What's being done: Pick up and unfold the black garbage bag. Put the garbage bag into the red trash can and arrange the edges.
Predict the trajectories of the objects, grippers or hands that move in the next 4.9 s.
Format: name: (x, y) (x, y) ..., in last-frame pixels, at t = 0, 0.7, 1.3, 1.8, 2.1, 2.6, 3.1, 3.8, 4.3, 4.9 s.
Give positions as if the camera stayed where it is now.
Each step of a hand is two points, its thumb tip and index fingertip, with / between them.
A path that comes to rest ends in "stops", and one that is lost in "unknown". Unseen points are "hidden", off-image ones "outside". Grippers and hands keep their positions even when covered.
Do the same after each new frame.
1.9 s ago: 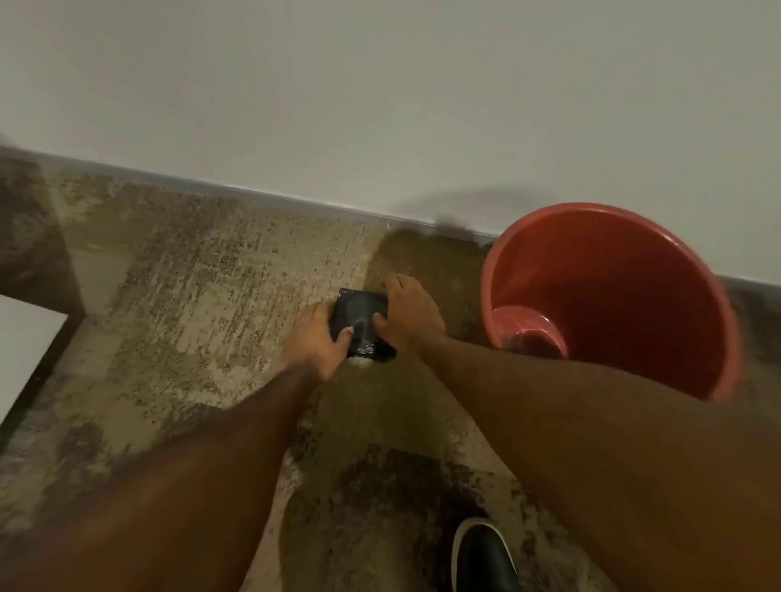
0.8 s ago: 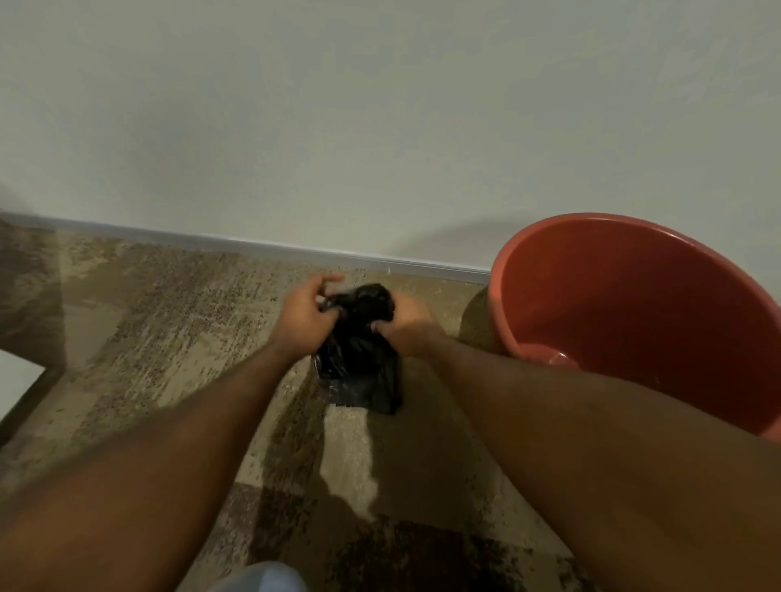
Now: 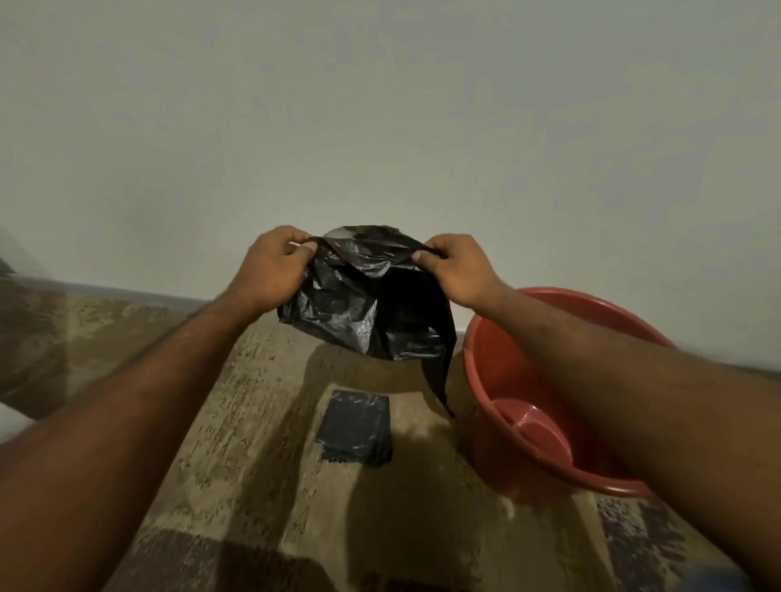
black garbage bag: (369, 293) (357, 263) (376, 276) (347, 263) (324, 257) (352, 330) (352, 311) (553, 176) (706, 354) (596, 401)
left hand: (312, 241)/(316, 248) (363, 191)/(358, 197) (343, 222)/(340, 249) (222, 226)/(248, 207) (263, 151)/(297, 167) (329, 246)/(306, 227) (263, 178)/(259, 200) outside (535, 100)/(519, 160) (513, 267)/(507, 291)
right hand: (415, 254)/(419, 268) (385, 193)/(376, 257) (408, 231)/(420, 241) (452, 255)/(447, 268) (418, 238)/(448, 240) (433, 267)/(422, 264) (496, 198)/(481, 206) outside outside (756, 347)/(758, 366)

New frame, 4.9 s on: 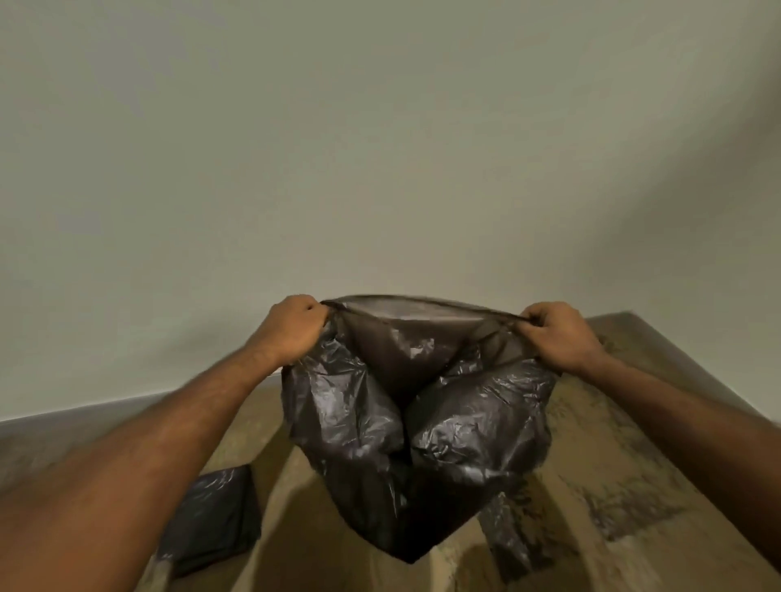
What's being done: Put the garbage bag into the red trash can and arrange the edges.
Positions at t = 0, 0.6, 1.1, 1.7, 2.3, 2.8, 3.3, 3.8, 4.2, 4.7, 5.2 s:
black garbage bag: (412, 409) (409, 366) (406, 369) (409, 371) (410, 391) (405, 401) stops
left hand: (321, 303)/(320, 328) (335, 304)/(327, 318) (323, 332)/(322, 340) (323, 323)/(328, 314) (338, 434)/(330, 436) (324, 480)/(332, 473) (306, 380)/(318, 366) (325, 417)/(352, 393) (386, 383)/(401, 375) (402, 529)/(390, 488) (364, 351)/(368, 361)
right hand: (514, 322)/(518, 336) (473, 320)/(483, 329) (474, 346)/(474, 351) (485, 312)/(495, 313) (492, 458)/(485, 458) (485, 492)/(471, 488) (513, 378)/(505, 388) (442, 409)/(411, 395) (440, 406)/(429, 403) (405, 408)/(399, 384) (388, 372)/(383, 375)

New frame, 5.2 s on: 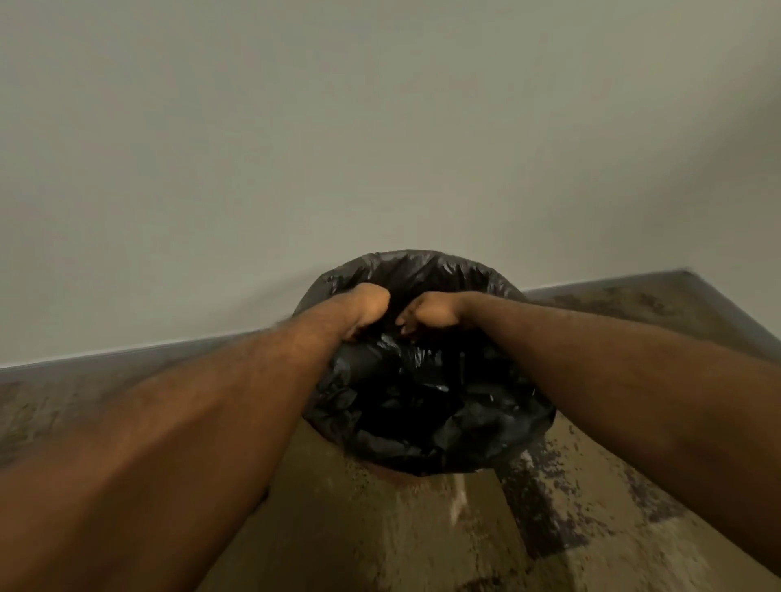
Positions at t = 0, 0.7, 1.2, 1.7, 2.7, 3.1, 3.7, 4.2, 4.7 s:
left hand: (378, 305)/(383, 316) (347, 396)/(367, 369) (445, 427)/(422, 423) (435, 422)/(416, 403) (369, 274)/(362, 268) (375, 277)/(355, 265) (406, 373)/(398, 355) (366, 457)/(346, 425) (390, 447)/(391, 441)
right hand: (407, 330)/(400, 333) (452, 385)/(456, 382) unknown

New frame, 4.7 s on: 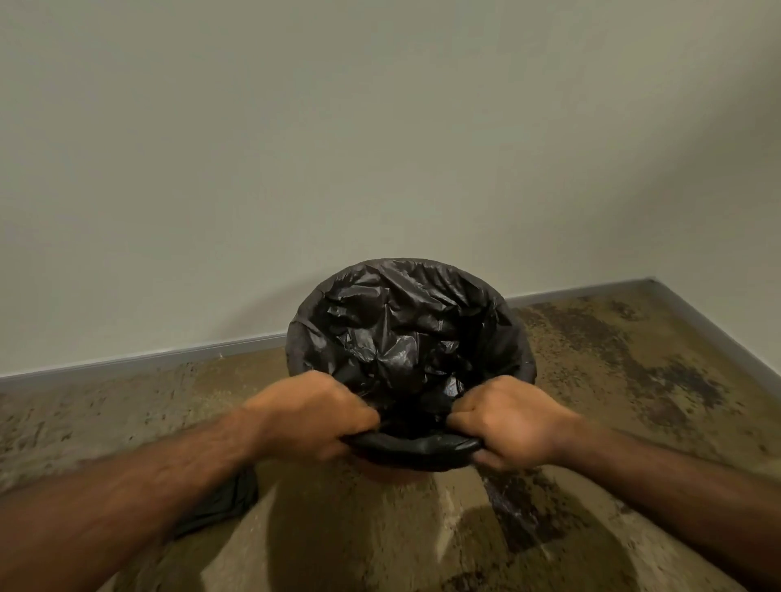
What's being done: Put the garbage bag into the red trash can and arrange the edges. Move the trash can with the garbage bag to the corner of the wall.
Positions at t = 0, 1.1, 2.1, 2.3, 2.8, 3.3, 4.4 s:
black garbage bag: (409, 360) (410, 364) (414, 362) (409, 365) (412, 371) (479, 350) (595, 260)
red trash can: (400, 474) (400, 474) (400, 474) (408, 381) (411, 383) (475, 361) (573, 297)
left hand: (376, 438)/(377, 434) (350, 292)/(340, 276) (303, 362)/(268, 338) (333, 383)/(281, 364) (351, 408)/(330, 381) (426, 397)/(396, 367) (547, 292)/(515, 259)
right hand: (452, 445)/(457, 437) (449, 301)/(468, 285) (485, 372)/(544, 329) (469, 380)/(512, 343) (471, 414)/(479, 382) (555, 418)/(548, 383) (704, 347)/(708, 312)

